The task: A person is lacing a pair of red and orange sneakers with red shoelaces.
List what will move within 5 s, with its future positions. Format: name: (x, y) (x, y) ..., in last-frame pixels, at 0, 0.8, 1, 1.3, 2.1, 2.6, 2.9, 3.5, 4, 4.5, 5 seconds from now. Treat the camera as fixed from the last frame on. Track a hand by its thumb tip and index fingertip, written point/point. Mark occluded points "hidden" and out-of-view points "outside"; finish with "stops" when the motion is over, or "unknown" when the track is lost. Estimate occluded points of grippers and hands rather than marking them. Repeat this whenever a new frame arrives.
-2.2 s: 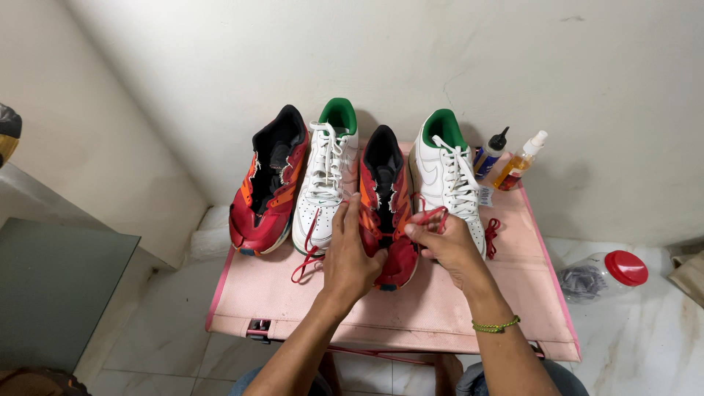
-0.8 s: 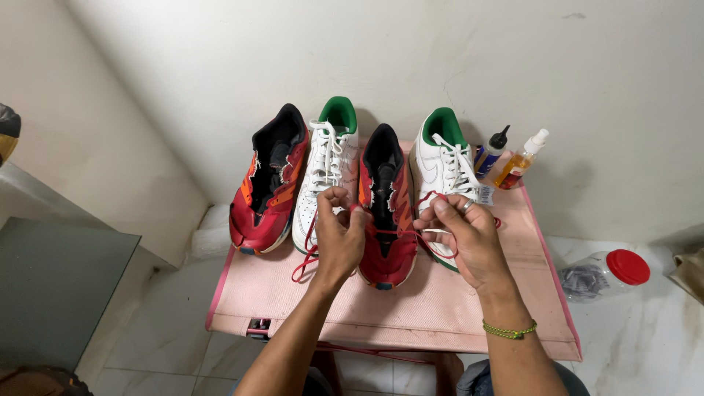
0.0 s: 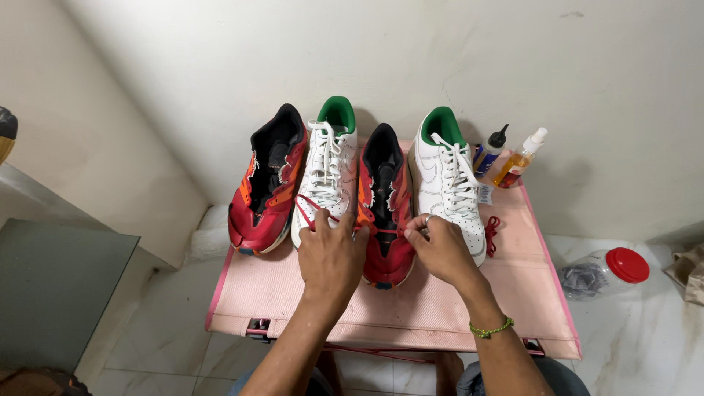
red shoelace: (387, 231) (387, 231) (390, 231) (397, 229) (397, 232) (398, 229) (395, 234) (389, 223) (391, 212) (384, 226) (380, 226)
left hand: (366, 233)/(349, 223) (354, 239)/(347, 229) (356, 238)/(337, 212) (413, 244)/(398, 223) (385, 237)/(386, 232) (391, 233)/(394, 227) (394, 251)/(394, 247) (383, 214)/(380, 204) (391, 214)/(394, 193) (368, 227)/(356, 254) (374, 248)/(359, 221)
right hand: (407, 232)/(405, 230) (417, 228)/(414, 232) (414, 219)/(417, 222) (409, 220)/(411, 219) (416, 214)/(424, 209) (422, 209)/(430, 202) (448, 203)/(451, 197) (421, 209)/(449, 174) (358, 264)/(380, 272) (431, 210)/(438, 201) (390, 236)/(397, 227)

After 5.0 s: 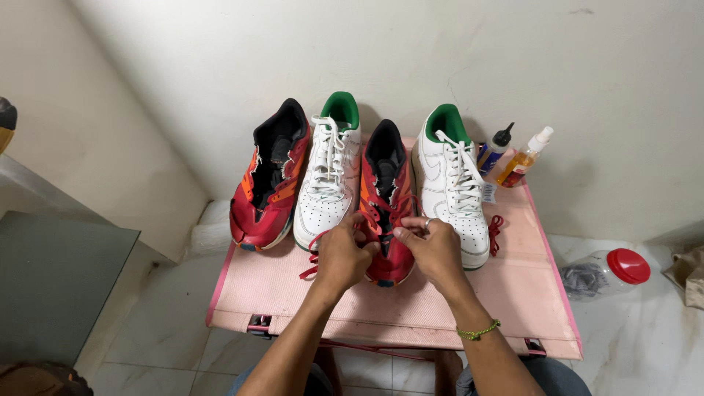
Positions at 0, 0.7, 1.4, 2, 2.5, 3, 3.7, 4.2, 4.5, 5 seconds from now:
red shoelace: (383, 223) (387, 226) (393, 221) (392, 224) (403, 224) (398, 221) stops
left hand: (377, 246)/(362, 219) (382, 246)/(375, 223) (393, 219)/(380, 190) (380, 225)/(368, 235) (413, 240)/(406, 213) (394, 231)/(395, 230) (390, 223)/(389, 204) (361, 234)/(356, 216) (395, 230)/(399, 210) (345, 236)/(352, 227)
right hand: (393, 234)/(400, 225) (401, 225)/(402, 233) (424, 214)/(414, 224) (411, 221)/(409, 223) (414, 218)/(410, 212) (413, 212)/(400, 208) (408, 209)/(400, 212) (450, 192)/(440, 195) (406, 209)/(403, 219) (473, 188)/(459, 189)

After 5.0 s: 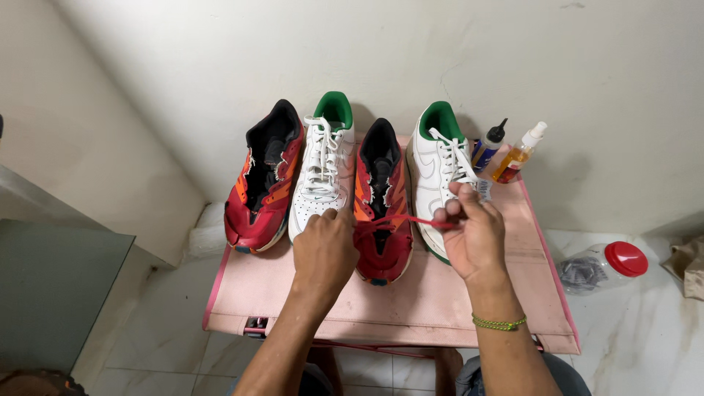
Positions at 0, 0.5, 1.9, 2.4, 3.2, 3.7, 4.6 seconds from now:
red shoelace: (389, 220) (360, 229) (397, 225) stops
left hand: (341, 236)/(347, 227) (438, 249)/(432, 217) (392, 230)/(374, 227) (387, 229)/(390, 224) (380, 227)/(390, 222) (381, 225)/(392, 222) (387, 226)/(387, 224)
right hand: (466, 185)/(453, 187) (443, 189)/(431, 189) (414, 208)/(423, 201) (407, 228)/(404, 228) (400, 226)/(404, 229) (396, 225)/(400, 231) (401, 224)/(396, 224)

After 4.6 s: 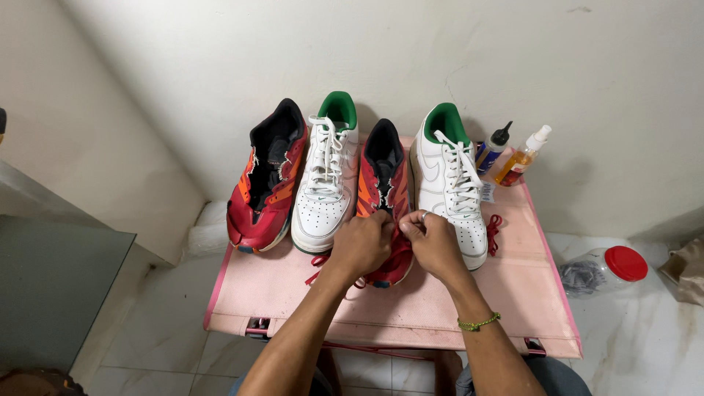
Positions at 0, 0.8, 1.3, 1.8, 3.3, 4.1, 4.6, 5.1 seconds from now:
left hand: (390, 227)/(391, 226) (385, 231)/(386, 228) (393, 224)/(399, 210) (380, 230)/(390, 227) (382, 229)/(382, 215) (384, 228)/(382, 229) (374, 216)/(373, 217) (391, 226)/(384, 218)
right hand: (404, 226)/(400, 226) (406, 220)/(403, 225) (403, 216)/(399, 219) (396, 226)/(401, 225) (383, 234)/(394, 215) (410, 222)/(413, 207) (433, 212)/(440, 199) (405, 218)/(404, 212)

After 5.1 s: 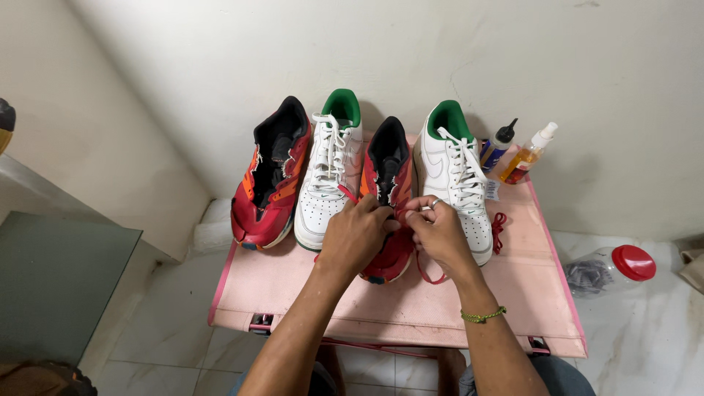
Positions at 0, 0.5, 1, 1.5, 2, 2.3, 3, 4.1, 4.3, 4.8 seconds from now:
red shoelace: (400, 220) (384, 217) (395, 220) (391, 218) (404, 218) (405, 220) (407, 227) (388, 220) (392, 219) (398, 218)
left hand: (395, 223)/(388, 215) (369, 193)/(357, 195) (386, 221)/(382, 221) (371, 207)/(369, 205) (394, 214)/(401, 206) (396, 223)/(397, 223) (395, 224)/(395, 214) (350, 207)/(351, 198) (373, 218)/(381, 201) (382, 218)/(385, 214)
right hand: (409, 216)/(408, 210) (398, 215)/(402, 213) (406, 223)/(409, 217) (413, 223)/(414, 213) (414, 219)/(416, 213) (415, 221)/(418, 213) (436, 202)/(439, 197) (423, 203)/(428, 197) (398, 218)/(405, 212) (410, 217)/(409, 206)

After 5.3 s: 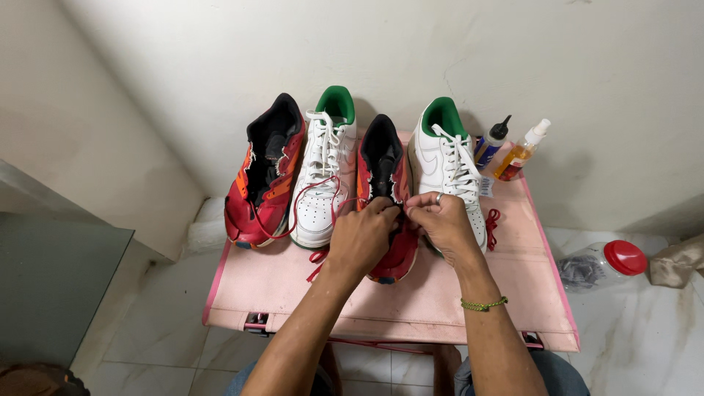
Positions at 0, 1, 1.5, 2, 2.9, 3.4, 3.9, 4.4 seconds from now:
red shoelace: (401, 215) (398, 219) (389, 216) (385, 212) (396, 202) (394, 207) (393, 212) (385, 210)
left hand: (393, 224)/(397, 214) (383, 219)/(385, 216) (369, 208)/(375, 206) (361, 235)/(364, 222) (385, 207)/(386, 198) (379, 206)/(381, 201) (382, 208)/(385, 204) (370, 204)/(369, 198)
right hand: (407, 214)/(408, 203) (407, 212)/(415, 204) (416, 214)/(412, 206) (411, 214)/(392, 212) (432, 197)/(419, 196) (424, 209)/(423, 207) (408, 207)/(405, 210) (404, 215)/(402, 213)

